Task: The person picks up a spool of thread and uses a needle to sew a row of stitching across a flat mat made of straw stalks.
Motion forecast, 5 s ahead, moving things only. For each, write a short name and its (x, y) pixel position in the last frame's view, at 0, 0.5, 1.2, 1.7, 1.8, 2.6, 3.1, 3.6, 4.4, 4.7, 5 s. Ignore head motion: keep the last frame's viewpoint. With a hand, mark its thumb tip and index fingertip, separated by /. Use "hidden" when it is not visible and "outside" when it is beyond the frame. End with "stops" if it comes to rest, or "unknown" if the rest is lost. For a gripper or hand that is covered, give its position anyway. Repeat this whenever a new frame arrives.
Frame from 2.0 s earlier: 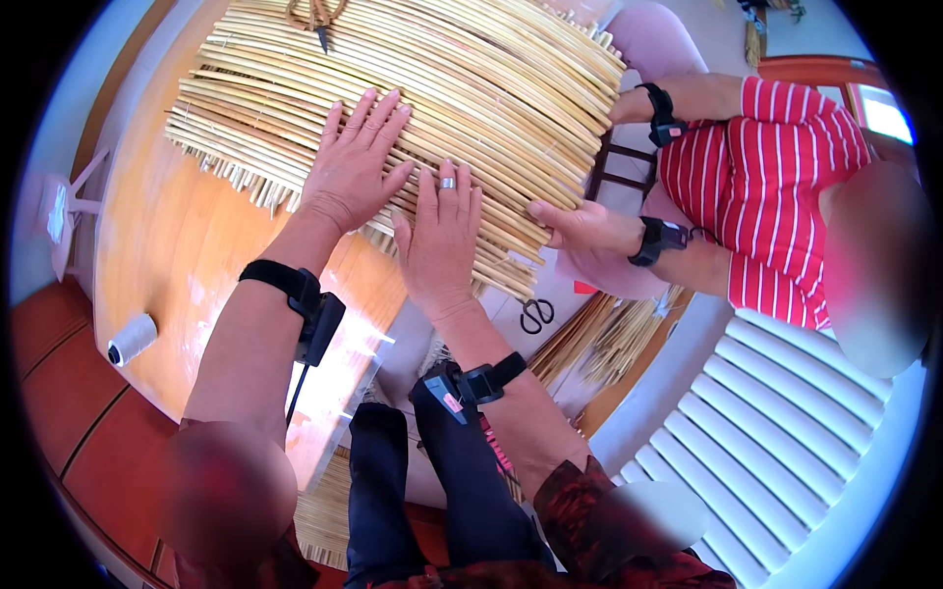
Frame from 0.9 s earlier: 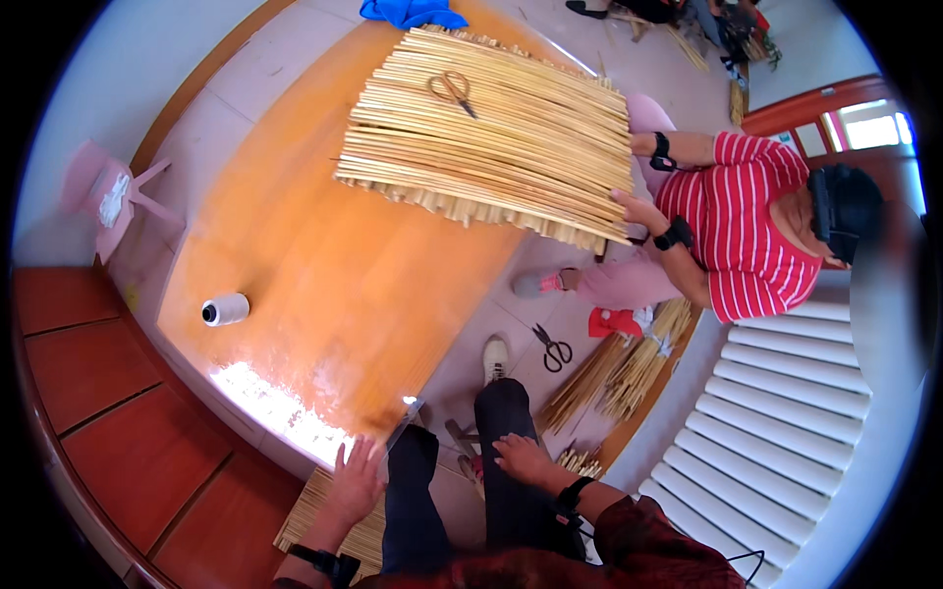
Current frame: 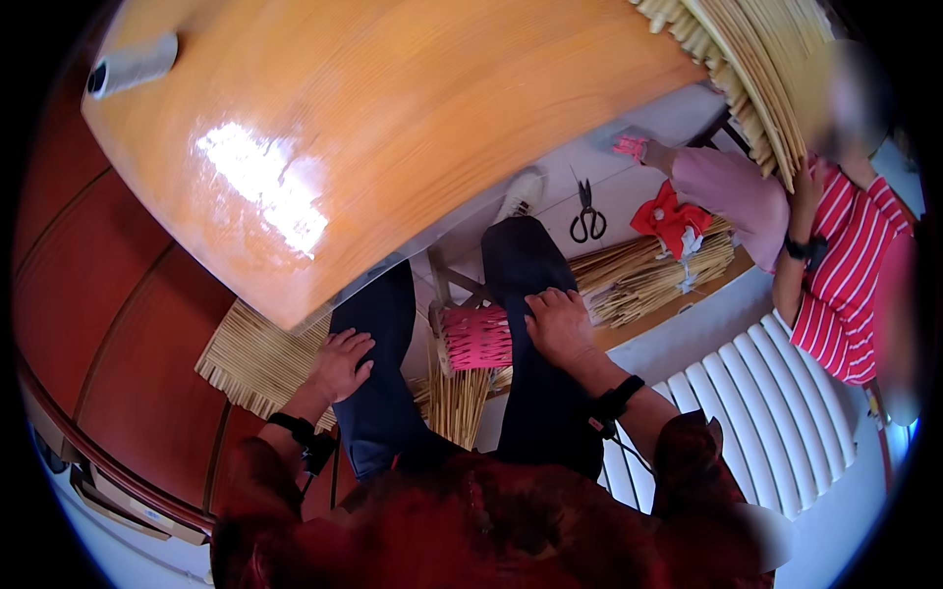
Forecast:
folding stool with pink woven seat: (474, 337) (474, 337) (480, 328) (477, 316) (482, 296) hidden hidden hidden hidden hidden hidden
left hand: (371, 368)/(371, 344) (423, 334)/(408, 308) (469, 304)/(459, 280) (496, 286)/(501, 264) (492, 274)/(498, 253) (423, 277)/(424, 252) (332, 279)/(321, 270) (328, 273)/(317, 263) (327, 273)/(319, 263) unknown
right hand: (528, 321)/(529, 302) (534, 314)/(533, 296) (550, 268)/(549, 246) (538, 215)/(541, 193) (536, 209)/(538, 187) (516, 187)/(519, 167) (513, 178)/(512, 151) (517, 162)/(517, 134) (520, 169)/(523, 151) unknown

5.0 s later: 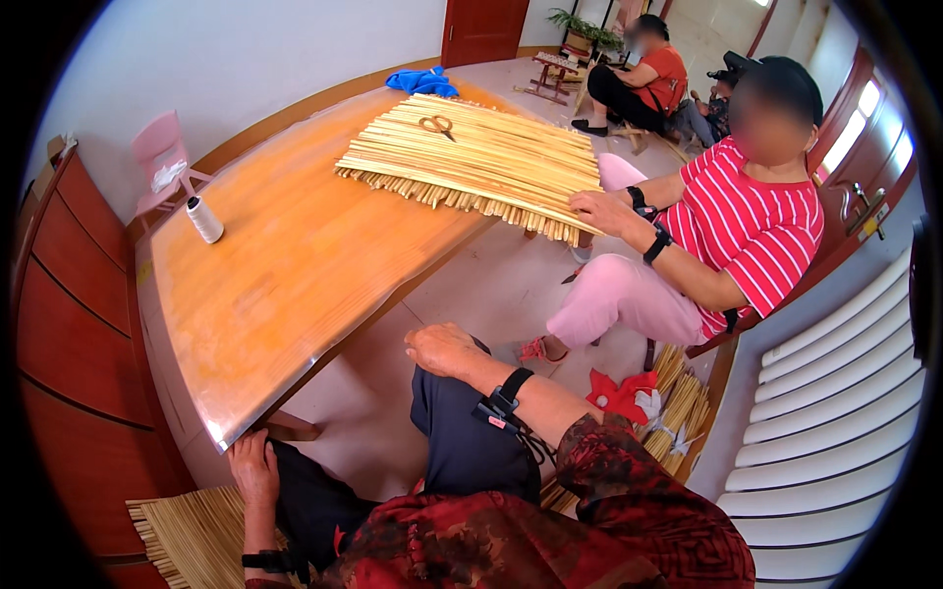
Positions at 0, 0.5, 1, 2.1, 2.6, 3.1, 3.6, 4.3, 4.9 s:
straw stalk mat: (192, 537) (192, 537) (192, 537) (192, 537) (192, 537) (216, 570) (226, 570) (197, 561) (180, 558)
left hand: (266, 447)/(263, 435) (269, 452)/(265, 439) (281, 475)/(278, 458) (290, 500)/(280, 480) (216, 583)/(194, 584) outside outside outside/(180, 584) outside
right hand: (412, 352)/(418, 348) (410, 352)/(414, 347) (410, 352)/(418, 352) (432, 343)/(432, 342) (425, 343)/(418, 334) (423, 344)/(418, 336) (426, 350)/(421, 340) (339, 361)/(328, 343) (201, 241)/(215, 206)

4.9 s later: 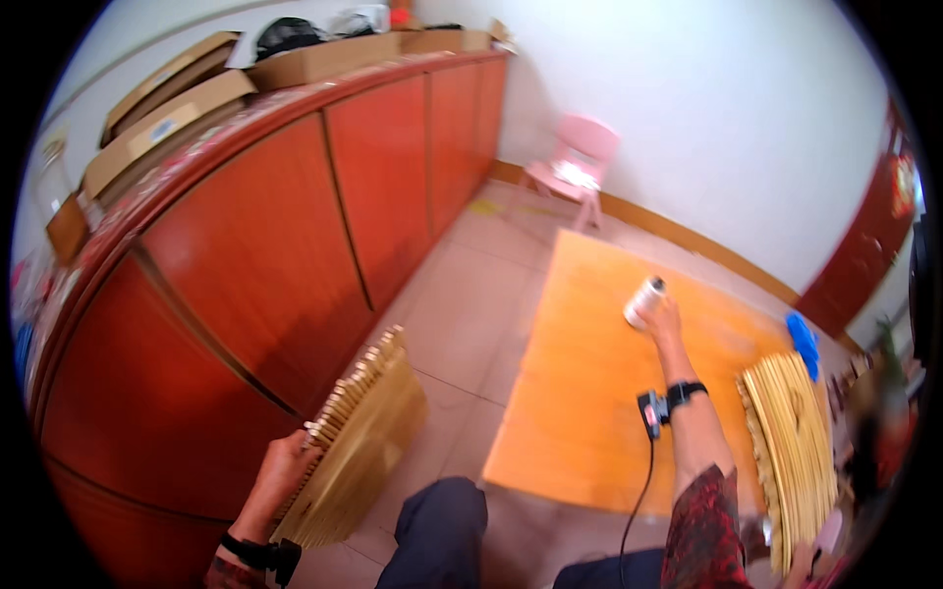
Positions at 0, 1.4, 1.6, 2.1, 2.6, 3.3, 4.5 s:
spool of white thread: (644, 302) (132, 162) (135, 164) (137, 166) (123, 176) stops
straw stalk mat: (358, 442) (366, 428) (366, 428) (362, 434) (356, 436) (267, 359) (565, 464)
left hand: (318, 451)/(313, 444) (351, 436)/(359, 440) (352, 437)/(358, 440) (346, 435)/(360, 442) (338, 447)/(353, 453) (222, 376)/(226, 362) (438, 457)/(450, 449)
right hand: (635, 312)/(658, 296) (129, 165)/(155, 151) (143, 180)/(164, 168) (148, 189)/(168, 170) (150, 186)/(174, 141) (528, 533)/(526, 490) (602, 576)/(583, 568)

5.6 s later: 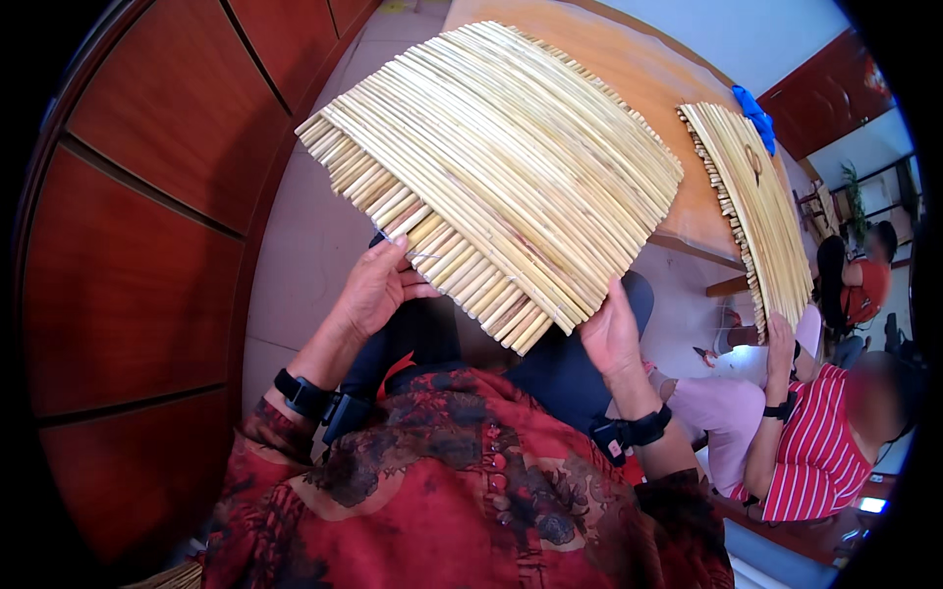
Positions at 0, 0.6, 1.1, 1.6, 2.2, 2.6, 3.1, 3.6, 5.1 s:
needle with white thread: (423, 259) (423, 259) (401, 245) (372, 245) (363, 328) (256, 308) (305, 306) (232, 403) (459, 354)
left hand: (399, 235)/(427, 239) (373, 237)/(386, 248) (385, 239)/(386, 243) (334, 247)/(338, 249) (338, 338)/(347, 340) (215, 289)/(222, 288) (247, 300)/(265, 231) (170, 389)/(185, 385) (452, 360)/(457, 352)
right hand: (621, 274)/(593, 260) (564, 311)/(535, 308) (564, 306)/(539, 298) (564, 300)/(538, 295) (564, 301)/(537, 300) (565, 301)/(539, 299) (548, 380)/(533, 366) (513, 385)/(501, 371) (479, 371)/(463, 352)

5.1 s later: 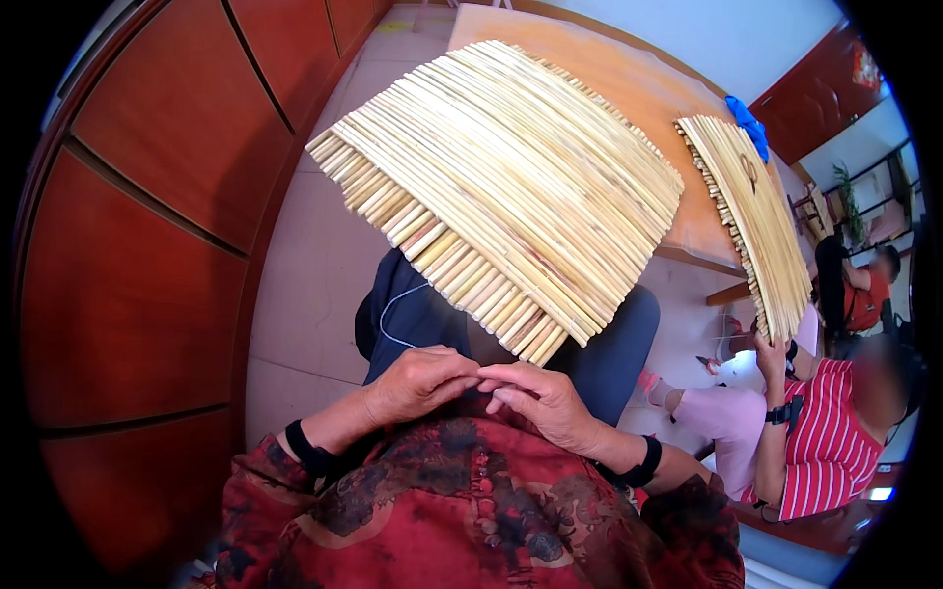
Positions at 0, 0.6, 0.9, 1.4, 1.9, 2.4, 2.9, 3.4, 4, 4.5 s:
straw stalk mat: (501, 191) (501, 191) (506, 191) (510, 197) (504, 182) (513, 189) (511, 191) (514, 195) (520, 202) (580, 154)
needle with white thread: (477, 377) (567, 391) (619, 382) (683, 368) hidden hidden hidden hidden hidden hidden
left hand: (471, 384)/(476, 375) (426, 329)/(446, 296) (434, 283)/(474, 248) (467, 277)/(506, 255) (467, 274)/(491, 248) (468, 291)/(507, 266) (471, 296)/(516, 271) (476, 295)/(515, 272) (482, 299)/(518, 273) (516, 249)/(560, 178)
right hand: (500, 393)/(483, 374) (586, 376)/(567, 381) (645, 365)/(631, 360) (702, 368)/(701, 355) (553, 305)/(536, 290) (555, 306)/(522, 296) (550, 311)/(516, 312) (552, 317)/(522, 306) (554, 323)/(537, 311) (580, 268)/(575, 260)

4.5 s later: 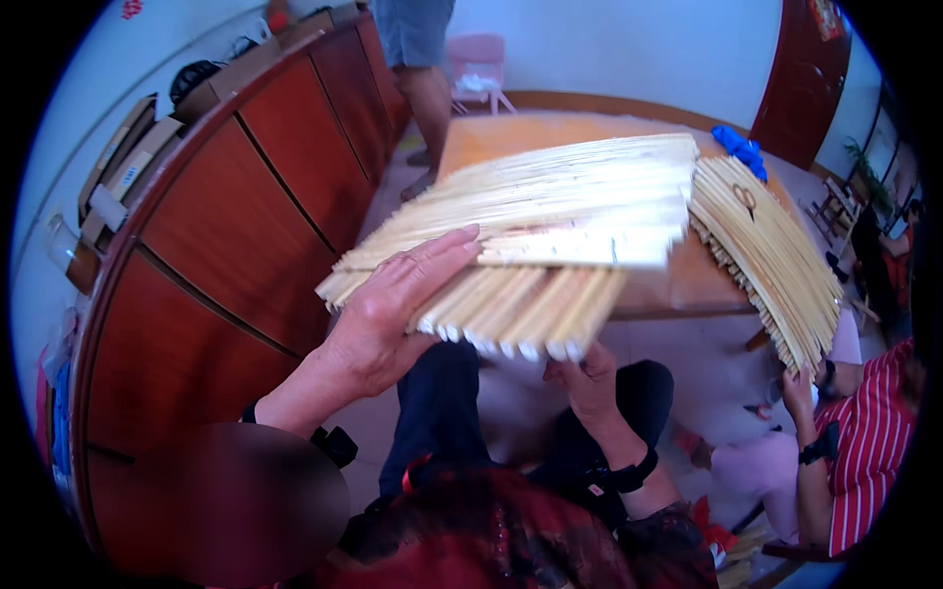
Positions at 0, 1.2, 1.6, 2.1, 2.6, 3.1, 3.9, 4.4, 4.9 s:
straw stalk mat: (523, 236) (372, 107) (374, 108) (376, 110) (379, 111) (391, 110) (415, 115) stops
needle with white thread: hidden (370, 182) (367, 182) (369, 188) (375, 192) (398, 188) (433, 224) (422, 216) (417, 203)
left hand: (451, 323)/(471, 253) (283, 206)/(300, 175) (288, 215)/(304, 183) (292, 222)/(306, 185) (295, 226)/(308, 189) (318, 236)/(328, 200) (346, 254)/(346, 209) stops
right hand: (550, 345)/(545, 339) (402, 209)/(388, 186) (405, 213)/(389, 191) (409, 217)/(392, 194) (417, 224)/(400, 200) (438, 218)/(419, 198) (463, 247)/(451, 233) (456, 241)/(444, 227) (451, 235)/(437, 216)

